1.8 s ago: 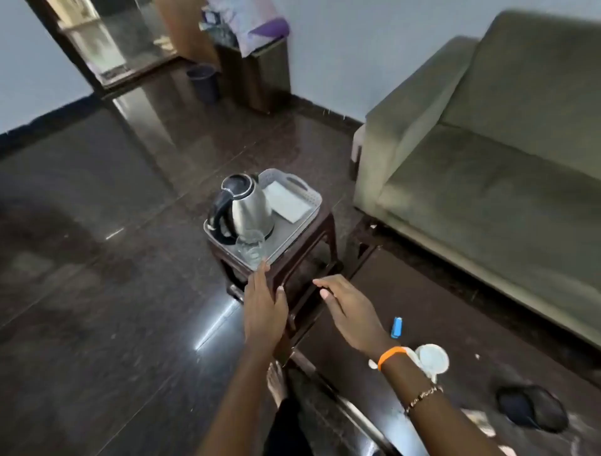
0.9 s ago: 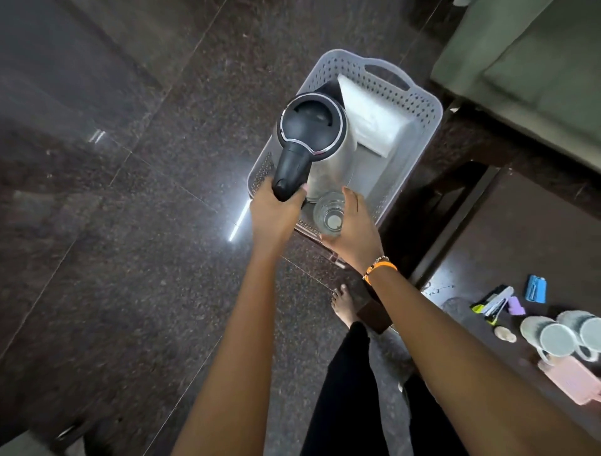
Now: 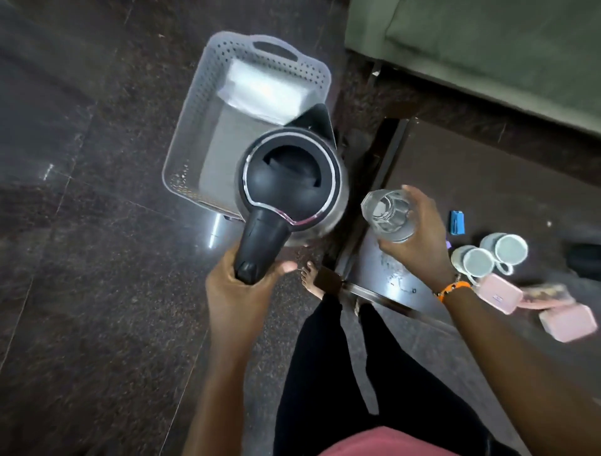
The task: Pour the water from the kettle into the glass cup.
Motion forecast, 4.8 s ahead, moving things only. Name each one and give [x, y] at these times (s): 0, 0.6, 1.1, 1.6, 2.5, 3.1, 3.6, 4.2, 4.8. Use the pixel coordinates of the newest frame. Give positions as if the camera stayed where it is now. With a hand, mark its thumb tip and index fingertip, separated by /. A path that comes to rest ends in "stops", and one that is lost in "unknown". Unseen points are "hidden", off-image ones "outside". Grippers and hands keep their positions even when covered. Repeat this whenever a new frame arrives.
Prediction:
steel electric kettle: [291, 186] [361, 267] [372, 280] [389, 289] [390, 289] [394, 283] [396, 278] [396, 279] [394, 283]
clear glass cup: [390, 213] [397, 235] stops
left hand: [302, 268]/[276, 249] [371, 318]/[346, 320] [396, 322]/[359, 318] [411, 311]/[381, 322] [410, 288]/[380, 312] [417, 281]/[384, 304] [417, 272]/[387, 295] [420, 268]/[391, 294] [423, 271]/[390, 293]
right hand: [376, 236]/[400, 190] [394, 257]/[404, 218] [408, 258]/[414, 219] [417, 259]/[419, 221] [430, 258]/[420, 222] [429, 255]/[419, 220] [428, 252]/[419, 220] [412, 254]/[416, 222] [412, 254]/[417, 221]

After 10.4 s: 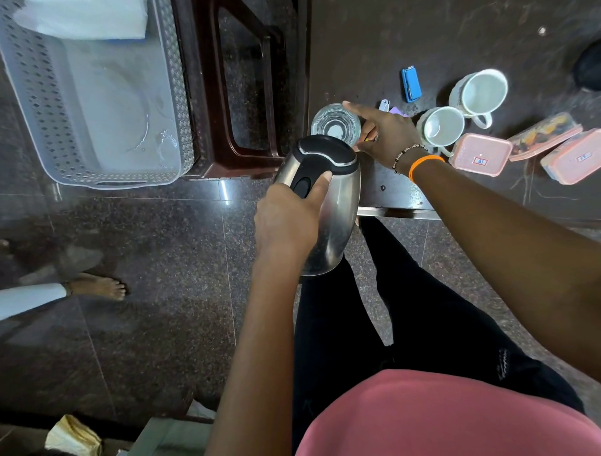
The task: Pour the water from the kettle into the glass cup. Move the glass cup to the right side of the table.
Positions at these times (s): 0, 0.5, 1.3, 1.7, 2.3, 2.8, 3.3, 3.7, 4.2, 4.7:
steel electric kettle: [319, 196] [318, 196] [319, 196] [320, 198] [299, 191] [207, 154] [37, 93] [63, 90] [72, 91] [80, 112]
clear glass cup: [335, 125] [335, 125] [335, 125] [335, 125] [335, 125] [335, 125] [335, 125] [335, 125] [335, 125] [324, 133]
left hand: [331, 166]/[306, 206] [328, 165]/[304, 199] [324, 165]/[303, 199] [324, 196]/[303, 231] [293, 223]/[272, 248] [182, 237]/[174, 256] [9, 177]/outside [38, 145]/[14, 153] [54, 156]/[36, 157] [237, 180]/[231, 160]
right hand: [358, 143]/[347, 103] [357, 144]/[347, 103] [358, 140]/[347, 102] [361, 139]/[348, 100] [356, 145]/[348, 100] [345, 164]/[346, 111] [305, 158]/[306, 109] [136, 156]/[111, 111] [142, 161]/[108, 119] [307, 157]/[316, 107]

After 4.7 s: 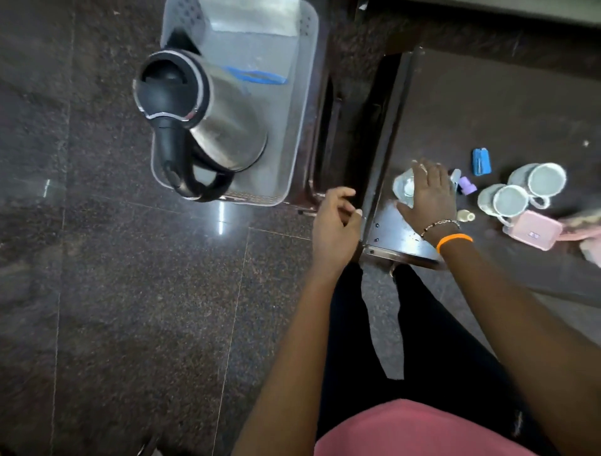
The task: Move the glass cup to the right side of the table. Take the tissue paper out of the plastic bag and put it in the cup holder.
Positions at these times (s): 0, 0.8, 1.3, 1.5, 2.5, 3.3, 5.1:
clear glass cup: [409, 186] [526, 153] outside [599, 152] outside stops
clear zip bag with blue seal: [252, 36] [252, 36] [252, 36] [252, 36] [252, 36] [253, 18] outside
left hand: [356, 212]/[354, 193] [507, 214]/[511, 209] [576, 190]/[572, 191] [578, 191]/[577, 191] [415, 162]/[423, 150] [268, 156]/[271, 148] outside
right hand: [398, 203]/[415, 164] [525, 176]/[562, 127] outside [595, 173]/outside [446, 144]/[434, 133] [281, 100]/[272, 86] outside

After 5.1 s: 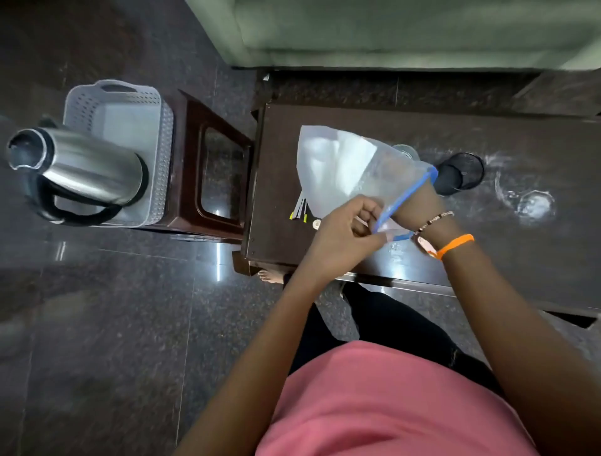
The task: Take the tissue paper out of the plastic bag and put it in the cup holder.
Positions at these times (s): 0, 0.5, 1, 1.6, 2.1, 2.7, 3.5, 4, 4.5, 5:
clear zip bag with blue seal: [357, 176] [378, 198] [361, 186] [346, 197] [399, 237] [411, 217] [413, 209] [407, 208] [392, 187] [365, 233]
white tissue paper: [352, 165] [373, 172] [397, 181] [460, 155] [393, 216] [420, 199] [461, 169] [457, 169] [452, 167] [452, 167]
left hand: [388, 240]/[384, 222] [318, 180]/[323, 170] [316, 183]/[317, 177] [299, 223]/[309, 190] [341, 173]/[377, 211] [393, 198]/[393, 204] [382, 217]/[389, 211] [378, 219]/[384, 211] [363, 214]/[339, 211] [326, 230]/[312, 204]

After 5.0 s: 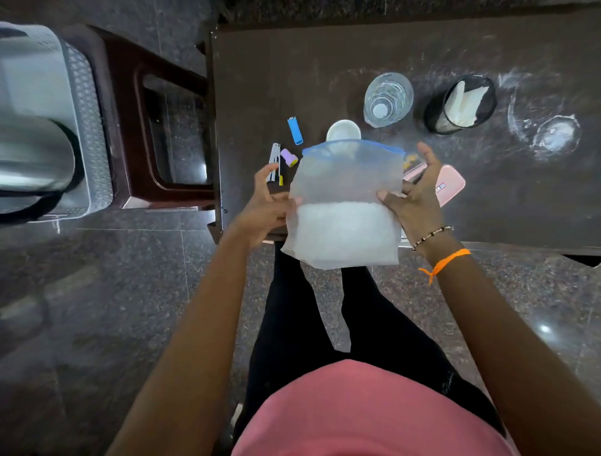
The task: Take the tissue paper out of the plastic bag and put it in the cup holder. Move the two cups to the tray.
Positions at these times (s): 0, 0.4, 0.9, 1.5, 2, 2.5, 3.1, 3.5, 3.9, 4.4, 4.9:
clear zip bag with blue seal: [345, 204] [322, 228] [311, 228] [318, 218] [334, 186] [331, 191] stops
black mesh cup holder: [461, 105] [461, 105] [461, 105] [461, 105] [461, 105] [461, 105] [438, 99] stops
small pink lidded box: [360, 187] [360, 187] [360, 187] [353, 183] [366, 199] [377, 207] stops
left hand: [300, 201]/[281, 169] [291, 240]/[291, 215] [270, 239]/[262, 220] [339, 253]/[336, 215] [344, 213]/[343, 181] [375, 164]/[380, 149] [383, 135]/[376, 123] [370, 154]/[369, 142] [308, 185]/[311, 191] [322, 178]/[330, 182] [309, 188]/[320, 185]
right hand: [382, 197]/[411, 154] [360, 220]/[357, 205] [335, 222]/[346, 201] [367, 195]/[361, 169] [365, 208]/[379, 187] [477, 116]/[493, 118] [447, 116]/[445, 111] [439, 137]/[439, 137] [358, 159]/[355, 155] [350, 151]/[353, 166] [346, 151]/[349, 166]

